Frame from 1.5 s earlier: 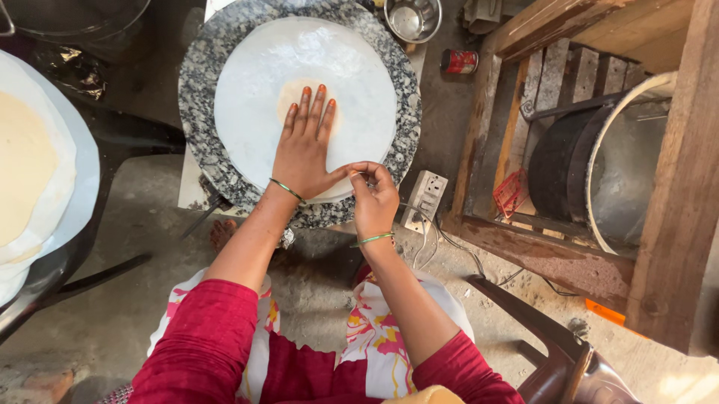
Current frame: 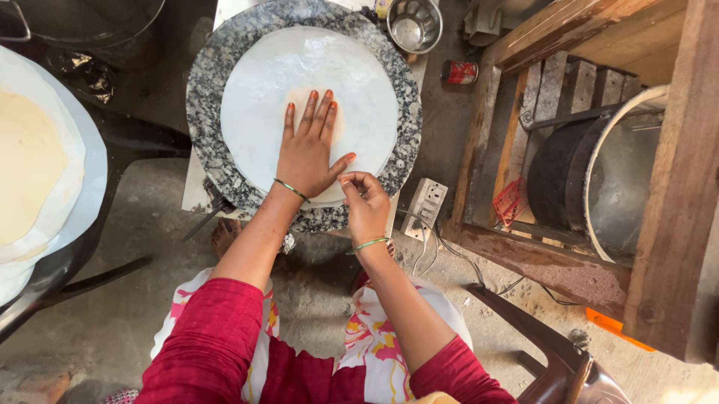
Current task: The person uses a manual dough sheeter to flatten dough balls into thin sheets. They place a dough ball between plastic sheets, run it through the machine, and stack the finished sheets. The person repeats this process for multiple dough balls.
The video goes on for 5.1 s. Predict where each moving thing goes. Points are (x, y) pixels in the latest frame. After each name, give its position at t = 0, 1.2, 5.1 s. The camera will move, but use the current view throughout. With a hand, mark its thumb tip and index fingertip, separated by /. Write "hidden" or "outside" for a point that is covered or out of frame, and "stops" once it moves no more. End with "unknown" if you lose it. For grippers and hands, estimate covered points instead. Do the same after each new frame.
round translucent plastic sheet: (309, 103) (310, 105) (314, 143)
right hand: (346, 181)/(342, 179) (344, 182)/(342, 182) (692, 240)/(689, 229)

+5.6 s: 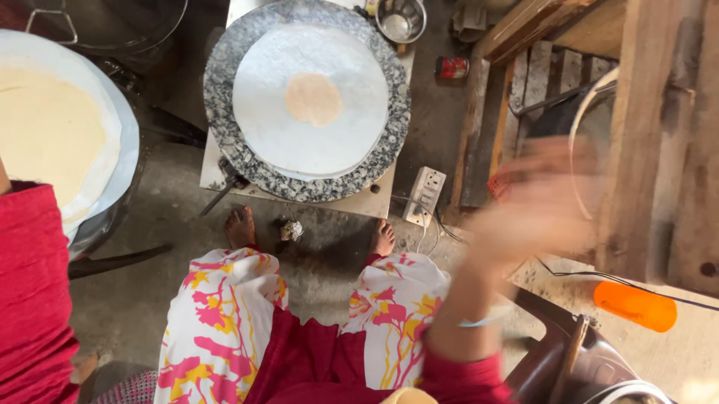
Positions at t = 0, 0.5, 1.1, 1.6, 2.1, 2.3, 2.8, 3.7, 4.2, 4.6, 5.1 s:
steel roller frame with handle: hidden (363, 41) (334, 176) (337, 175) (336, 176) (335, 180) (316, 179) (318, 173) stops
wooden stick: (570, 359) (570, 359) (570, 359) (570, 359) (570, 359) (570, 359) (570, 359) outside (522, 389) (462, 290) (448, 266)
right hand: (550, 173)/(536, 160) (509, 152)/(503, 147) (570, 145)/(563, 141) unknown

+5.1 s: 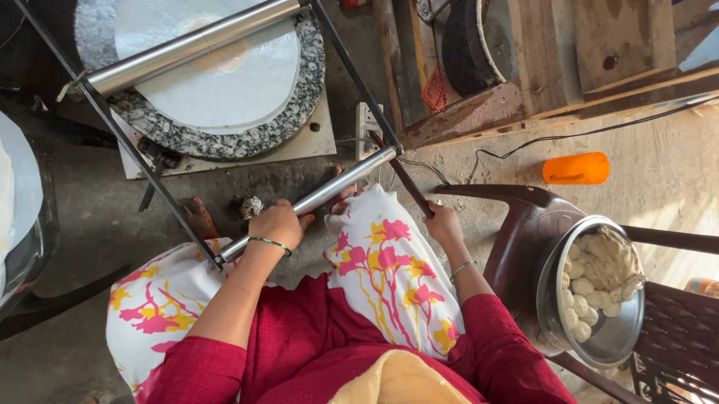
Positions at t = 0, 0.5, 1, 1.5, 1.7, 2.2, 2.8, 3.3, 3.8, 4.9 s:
wooden stick: (404, 177) (402, 175) (398, 166) (395, 173) (396, 174) (397, 179) (403, 182) (403, 178) (400, 177) (464, 260)
right hand: (423, 219)/(427, 199) (427, 217)/(428, 194) (436, 206)/(430, 184) (427, 216)/(425, 197) (428, 217)/(425, 201) (424, 223)/(423, 205) (420, 231)/(424, 211) (420, 228)/(425, 207) (419, 225)/(423, 205) (483, 329)/(499, 309)

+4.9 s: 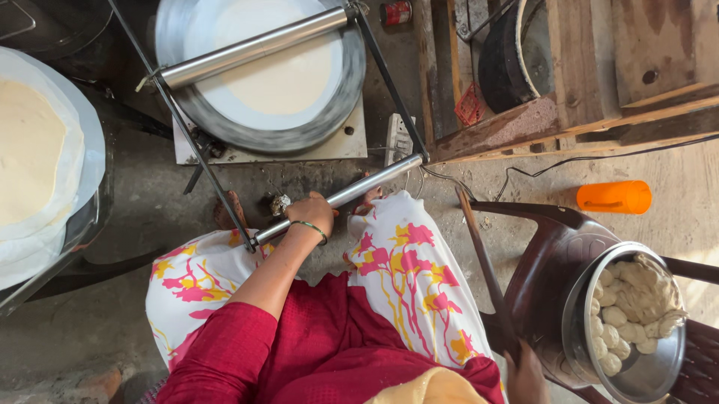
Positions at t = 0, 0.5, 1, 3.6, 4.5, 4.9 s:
round translucent plastic sheet: (265, 62) (265, 62) (265, 62) (266, 32) (256, 44) (256, 40)
wooden stick: (488, 275) (560, 300) (559, 298) hidden hidden hidden
right hand: (504, 349)/(522, 330) (529, 365)/(547, 369) (524, 358)/(560, 368) (268, 104)/(267, 95) (301, 89)/(301, 83) (269, 124)/(268, 103)

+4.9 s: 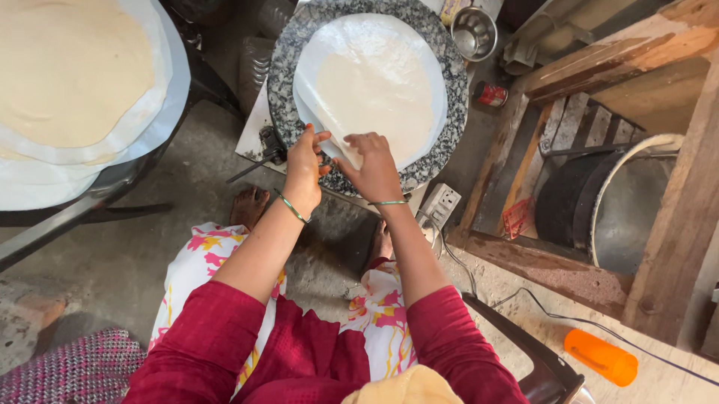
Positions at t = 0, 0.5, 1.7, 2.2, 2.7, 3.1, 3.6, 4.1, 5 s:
round translucent plastic sheet: (372, 90) (373, 87) (400, 77) (477, 72) (584, 77) (555, 60) (511, 40) (450, 32) (375, 85)
round plastic sheet with dough: (371, 99) (371, 98) (359, 102) (367, 96) (375, 88) (377, 72) outside (79, 53) (79, 53)
left hand: (309, 129)/(329, 137) (307, 131)/(323, 137) (309, 130)/(319, 138) (325, 133)/(315, 132) (348, 118)/(352, 116) (341, 107)/(348, 101) (161, 74)/(163, 67) (189, 80)/(202, 76) (313, 114)/(317, 116)
right hand: (337, 162)/(347, 142) (352, 143)/(355, 143) (439, 122)/(442, 120) (508, 137)/(504, 134) (568, 163)/(574, 150) (545, 150)/(552, 138) (518, 125)/(521, 114) (476, 112)/(480, 103) (427, 143)/(427, 148)

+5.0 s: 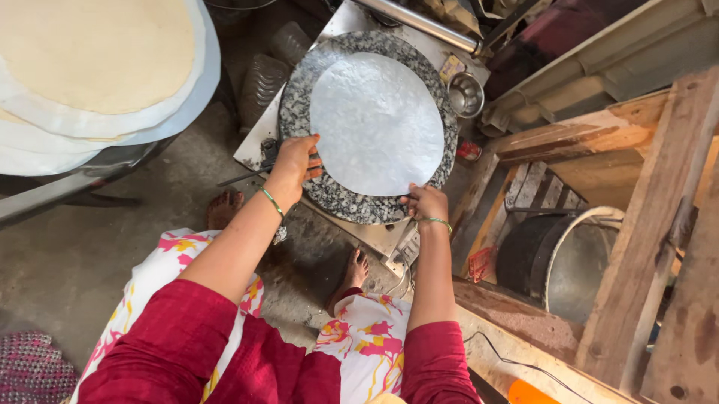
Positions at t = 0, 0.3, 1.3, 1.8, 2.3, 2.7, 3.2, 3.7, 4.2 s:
small steel bowl: (464, 95) (464, 95) (464, 95) (464, 95) (463, 92) (496, 78) (449, 92) (465, 94) (479, 98)
left hand: (314, 138)/(317, 141) (313, 140)/(315, 143) (318, 153)/(321, 155) (331, 164)/(336, 166) (332, 161)/(337, 159) (336, 160)/(339, 159) (339, 155)/(341, 160) stops
right hand: (412, 184)/(412, 188) (408, 189)/(407, 196) (420, 199)/(416, 202) (460, 191)/(467, 186) (459, 106)/(462, 119) (494, 104)/(505, 105) (460, 128)/(471, 129) (473, 133)/(488, 135) (478, 122)/(476, 122)

